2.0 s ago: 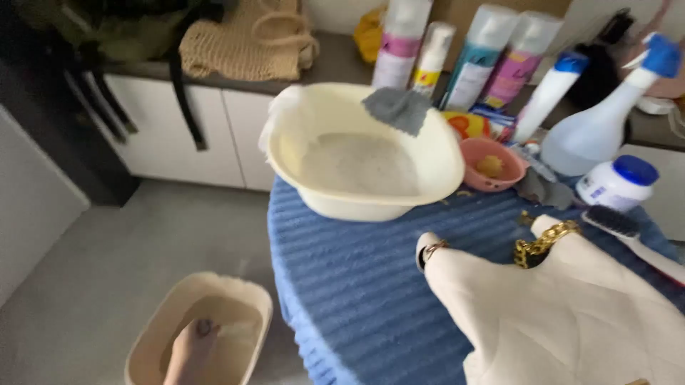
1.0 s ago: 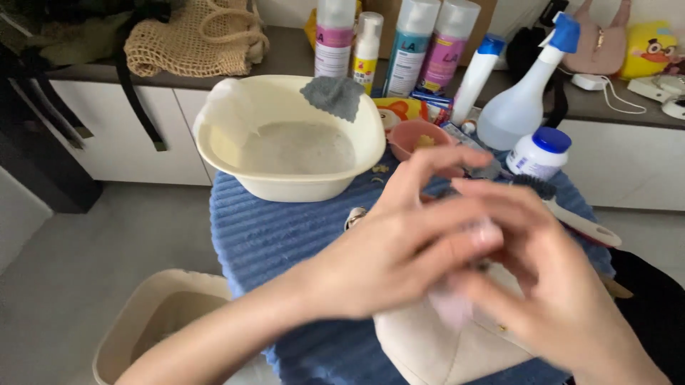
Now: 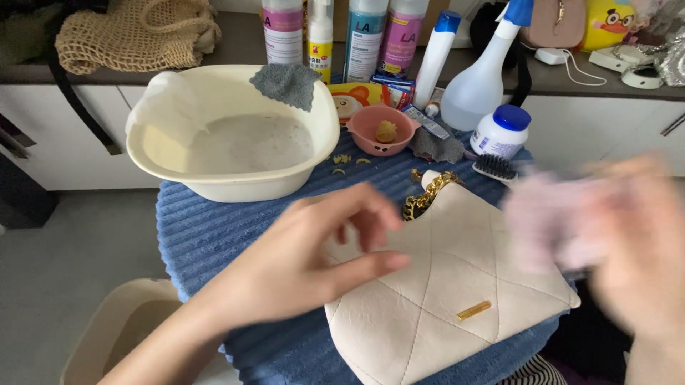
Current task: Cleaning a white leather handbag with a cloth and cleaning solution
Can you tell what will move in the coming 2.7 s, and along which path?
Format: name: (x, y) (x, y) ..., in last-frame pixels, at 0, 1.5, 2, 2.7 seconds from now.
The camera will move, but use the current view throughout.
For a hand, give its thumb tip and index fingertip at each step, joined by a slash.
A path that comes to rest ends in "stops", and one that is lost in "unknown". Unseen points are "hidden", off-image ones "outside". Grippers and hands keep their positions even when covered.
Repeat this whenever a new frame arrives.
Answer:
white quilted leather handbag: (444, 289) (444, 289) (424, 294) (405, 284)
gray and pink cloth: (557, 222) (379, 301) (493, 249) (464, 246)
left hand: (401, 265)/(394, 236) (401, 361)/(376, 269) (319, 330)/(331, 301) (349, 364)/(290, 292)
right hand: (579, 209)/(567, 233) (402, 338)/(374, 284) (526, 261)/(501, 230) (501, 257)/(493, 271)

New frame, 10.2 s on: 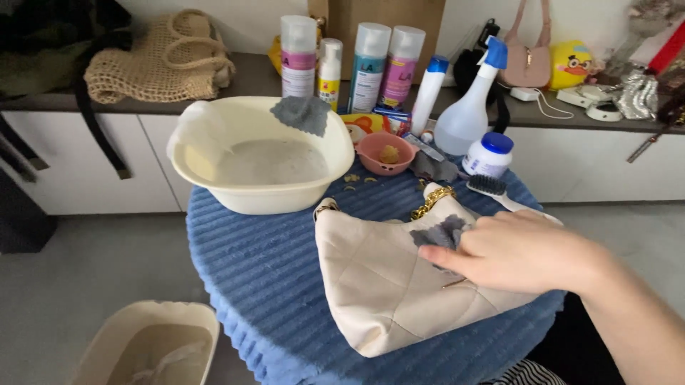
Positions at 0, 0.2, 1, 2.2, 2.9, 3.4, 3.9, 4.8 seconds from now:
white quilted leather handbag: (412, 281) (412, 281) (416, 295) (418, 298) (432, 288) (439, 281) (435, 269) (433, 265)
gray and pink cloth: (444, 237) (360, 254) (381, 259) (357, 259) (369, 259) (400, 242) (460, 230) (439, 209)
right hand: (419, 256)/(498, 285) (389, 299)/(363, 275) (356, 289)/(436, 299) (365, 268)/(405, 273) (414, 275)/(383, 280) (425, 266)/(426, 275) (466, 249)/(495, 254) (421, 227)/(463, 231)

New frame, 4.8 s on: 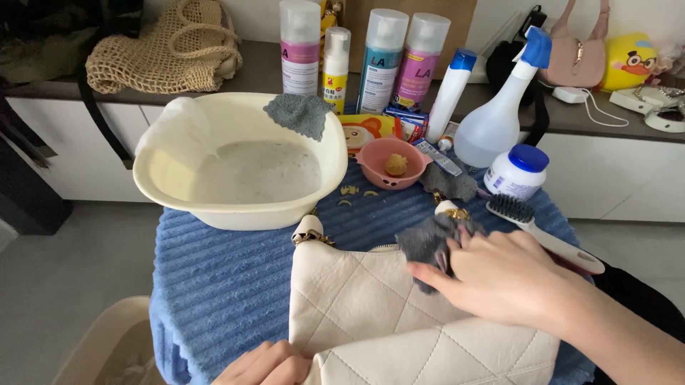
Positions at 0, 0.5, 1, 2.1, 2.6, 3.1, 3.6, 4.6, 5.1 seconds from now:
white quilted leather handbag: (417, 323) (413, 342) (412, 343) (412, 335) (422, 323) (414, 338) (399, 341) (400, 337) (422, 335)
gray and pink cloth: (437, 246) (409, 274) (387, 266) (511, 333) (360, 352) (434, 378) (449, 332) (447, 336) (319, 365)
left hand: (297, 355)/outside outside outside outside/(315, 359) outside/(299, 372) outside/(304, 363) outside/(313, 349) outside/(313, 341) outside/(305, 369)
right hand: (411, 268)/(466, 274) (418, 333)/(423, 336) (416, 305)/(394, 285) (519, 379)/(514, 354) outside outside/(424, 336) (445, 347)/(463, 286) (416, 370)/(443, 306) outside/(309, 323)

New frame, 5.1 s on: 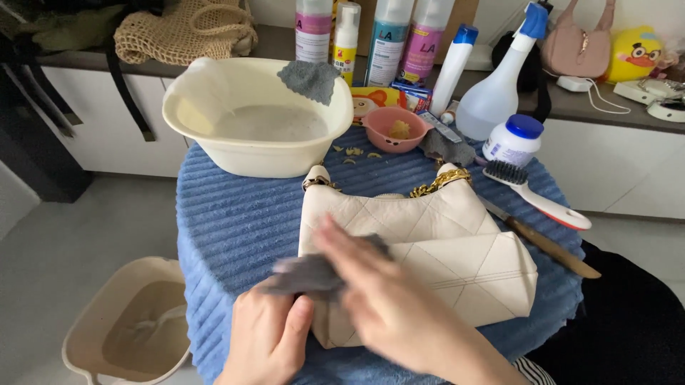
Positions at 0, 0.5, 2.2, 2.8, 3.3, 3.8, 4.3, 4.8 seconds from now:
white quilted leather handbag: (417, 251) (407, 261) (482, 188) (450, 240) (440, 250) (445, 230) (441, 238) (449, 238)
gray and pink cloth: (326, 269) (419, 246) (586, 65) (494, 156) (376, 169) (455, 162) (358, 166) (466, 184)
left hand: (306, 299)/(313, 282) (309, 294)/(323, 260) (403, 110)/(394, 63) (398, 165)/(373, 182) (346, 184)/(352, 169) (362, 160)/(337, 201) (353, 164)/(339, 196) (362, 170)/(346, 185)
right hand: (345, 295)/(319, 232) (380, 263)/(398, 222) (593, 77)/(562, 81) (504, 142)/(497, 150) (388, 216)/(379, 165) (456, 169)/(475, 125) (359, 180)/(359, 152) (470, 194)/(463, 174)

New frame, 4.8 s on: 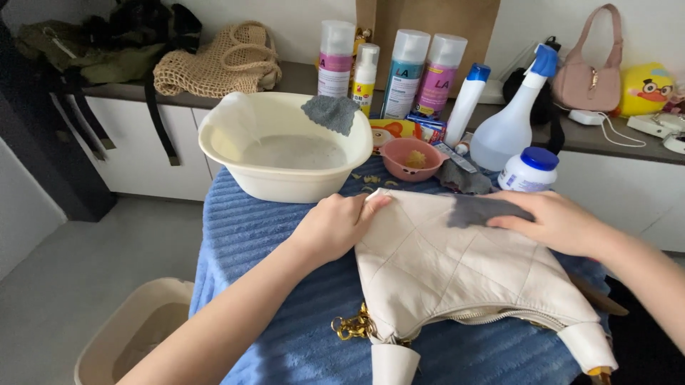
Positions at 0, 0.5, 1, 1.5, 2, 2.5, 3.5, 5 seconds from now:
white quilted leather handbag: (469, 265) (462, 273) (464, 270) (467, 268) (457, 273) (459, 266) (463, 257) (462, 266)
gray and pink cloth: (484, 212) (380, 200) (454, 217) (429, 210) (370, 201) (357, 189) (406, 263) (393, 275)
left hand: (383, 196)/(365, 210) (369, 214)/(354, 224) (384, 202)/(356, 225) (381, 197)/(356, 226) (375, 207)/(361, 227) (362, 193)/(355, 222) (377, 216)/(376, 199) (383, 204)/(365, 214)
right hand: (488, 221)/(480, 201) (396, 215)/(394, 205) (470, 225)/(453, 202) (442, 217)/(441, 197) (389, 226)/(396, 216) (370, 188)/(380, 181) (426, 310)/(405, 287) (399, 339)/(387, 263)

